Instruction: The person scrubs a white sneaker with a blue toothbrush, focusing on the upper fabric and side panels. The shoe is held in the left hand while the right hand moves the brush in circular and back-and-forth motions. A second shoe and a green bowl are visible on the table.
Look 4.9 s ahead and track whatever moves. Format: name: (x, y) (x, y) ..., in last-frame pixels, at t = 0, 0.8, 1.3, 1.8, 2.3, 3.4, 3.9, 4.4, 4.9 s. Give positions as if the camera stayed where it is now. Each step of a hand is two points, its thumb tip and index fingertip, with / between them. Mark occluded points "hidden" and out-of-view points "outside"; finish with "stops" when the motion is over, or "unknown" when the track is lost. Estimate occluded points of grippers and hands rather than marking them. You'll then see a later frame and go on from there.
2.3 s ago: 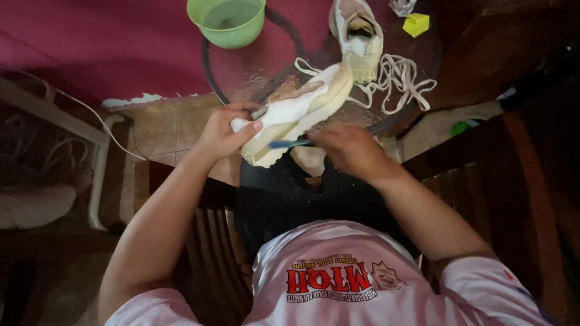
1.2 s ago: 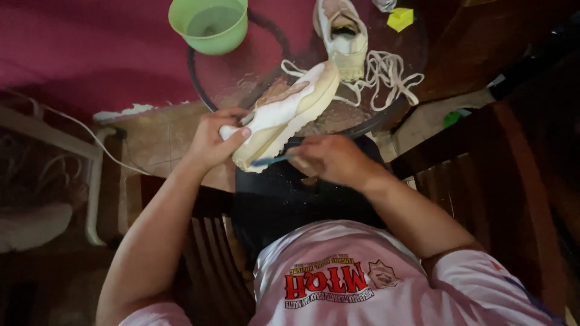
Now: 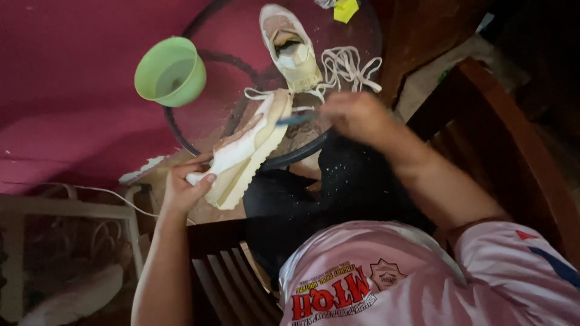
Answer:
white and beige sneaker: (246, 149) (252, 148) (250, 148) (256, 140) (257, 140) (255, 140) (255, 141) (255, 144) (258, 150)
blue toothbrush: (304, 119) (322, 97) (297, 137) (263, 158) (261, 152) (271, 143) (276, 154) (304, 114) (281, 131)
left hand: (214, 175)/(204, 184) (221, 179)/(208, 174) (231, 182)/(221, 178) (249, 164)/(232, 165) (250, 171)/(236, 153) (248, 169)/(236, 155) (250, 170)/(239, 158) (248, 174)/(235, 155) (239, 177)/(225, 166)
right hand: (322, 119)/(319, 124) (340, 97)/(337, 97) (309, 141)/(306, 136) (278, 166)/(272, 159) (285, 164)/(262, 156) (297, 163)/(275, 145) (311, 158)/(280, 153) (329, 128)/(308, 117) (309, 137)/(289, 132)

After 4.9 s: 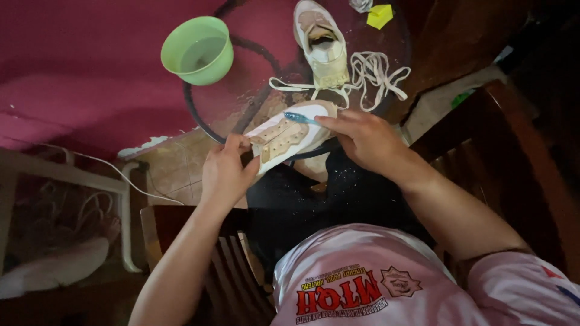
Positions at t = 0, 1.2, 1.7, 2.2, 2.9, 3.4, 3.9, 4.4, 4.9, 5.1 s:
blue toothbrush: (310, 120) (308, 109) (295, 102) (289, 123) (283, 110) (283, 106) (284, 97) (299, 116) (294, 108) (295, 106)
left hand: (259, 161)/(246, 148) (273, 108)/(265, 90) (262, 107)/(276, 111) (264, 108)/(268, 107) (262, 107)/(268, 105) (283, 139)/(270, 97) (277, 135)/(270, 99) (269, 121)/(267, 98) (277, 133)/(267, 97) (277, 135)/(266, 92)
right hand: (336, 131)/(317, 123) (323, 126)/(314, 108) (318, 95)/(306, 94) (316, 122)/(296, 108) (312, 112)/(306, 105) (316, 107)/(297, 97) (315, 87)/(296, 84) (323, 114)/(306, 106) stops

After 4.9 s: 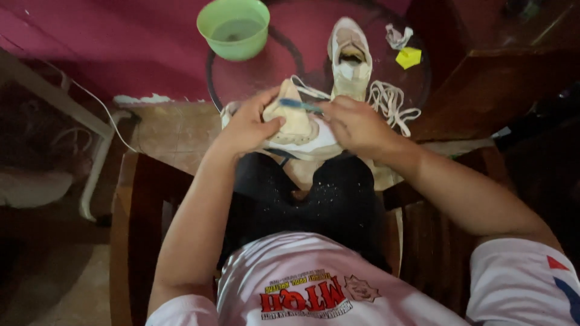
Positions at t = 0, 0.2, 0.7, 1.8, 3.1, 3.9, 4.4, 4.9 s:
blue toothbrush: (308, 107) (309, 105) (317, 95) (327, 89) (313, 125) (323, 131) (312, 108) (305, 107)
left hand: (284, 124)/(286, 88) (284, 125)/(287, 83) (288, 122)/(298, 95) (286, 120)/(296, 93) (283, 98)/(289, 97) (287, 96)/(294, 104) (286, 95)/(293, 102) (288, 89)/(280, 105)
right hand: (331, 118)/(314, 108) (333, 119)/(318, 107) (344, 110)/(328, 93) (350, 110)/(340, 99) (347, 123)/(319, 120) (359, 125)/(326, 125) (356, 99)/(318, 99) (343, 92)/(312, 99)

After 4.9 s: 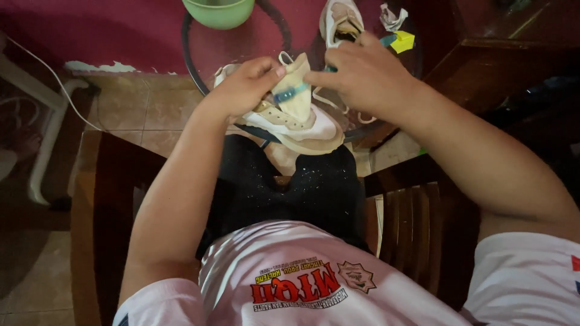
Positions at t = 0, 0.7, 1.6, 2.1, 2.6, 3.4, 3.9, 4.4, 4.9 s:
blue toothbrush: (301, 89) (307, 84) (312, 109) (308, 101) (322, 114) (321, 90) (319, 112) (317, 90) (320, 94)
left hand: (285, 67)/(274, 85) (295, 63)/(294, 76) (290, 62)/(286, 81) (289, 63)/(290, 76) (290, 65)/(285, 78) (286, 65)/(282, 80) stops
right hand: (344, 75)/(309, 80) (346, 87)/(313, 76) (358, 105)/(316, 103) (344, 108)/(312, 93) (359, 114)/(329, 115) (355, 104)/(331, 88) (342, 115)/(328, 104) (347, 111)/(330, 84) (332, 91)/(346, 104)

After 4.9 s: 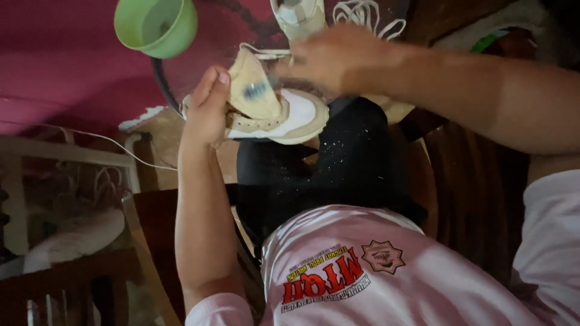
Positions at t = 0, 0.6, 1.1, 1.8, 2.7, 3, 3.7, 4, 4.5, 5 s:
blue toothbrush: (269, 85) (279, 87) (275, 66) (267, 88) (278, 81) (283, 80) (281, 76) (282, 81) (294, 112) (282, 106)
left hand: (224, 73)/(227, 89) (222, 73)/(227, 87) (233, 65)/(239, 55) (223, 83)/(237, 80) (221, 81)/(221, 76) (228, 81)/(237, 76) (241, 71)/(247, 66) (235, 75)/(238, 67) (245, 106)/(241, 102) (239, 91)/(237, 97)
right hand: (277, 77)/(305, 78) (321, 75)/(268, 84) (310, 76)/(290, 71) (298, 90)/(283, 83) (332, 74)/(296, 78) (315, 78)/(300, 73) (319, 72)/(301, 65) (324, 84)/(315, 84) (324, 99)/(311, 98) (315, 98)/(297, 93)

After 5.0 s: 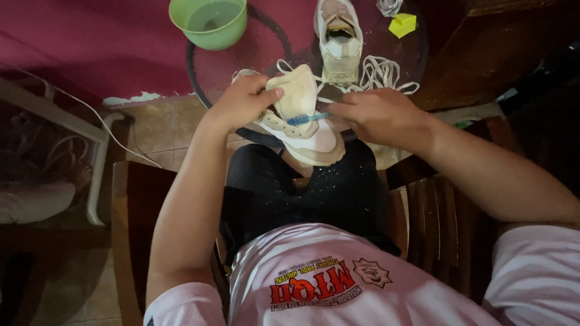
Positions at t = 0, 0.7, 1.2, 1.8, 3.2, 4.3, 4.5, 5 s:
blue toothbrush: (314, 117) (304, 115) (298, 110) (320, 113) (324, 128) (327, 128) (328, 128) (330, 108)
left hand: (278, 94)/(272, 100) (279, 83)/(281, 84) (282, 80)/(286, 83) (277, 87)/(279, 86) (292, 76)/(292, 64) (289, 103)/(290, 97) (290, 96)/(288, 93) (297, 89)/(272, 93)
right hand: (345, 118)/(331, 110) (317, 117)/(327, 108) (319, 120)/(322, 108) (351, 115)/(344, 105) (353, 126)/(331, 121) (353, 124)/(336, 119) (353, 124)/(337, 118) (355, 112)/(341, 102)

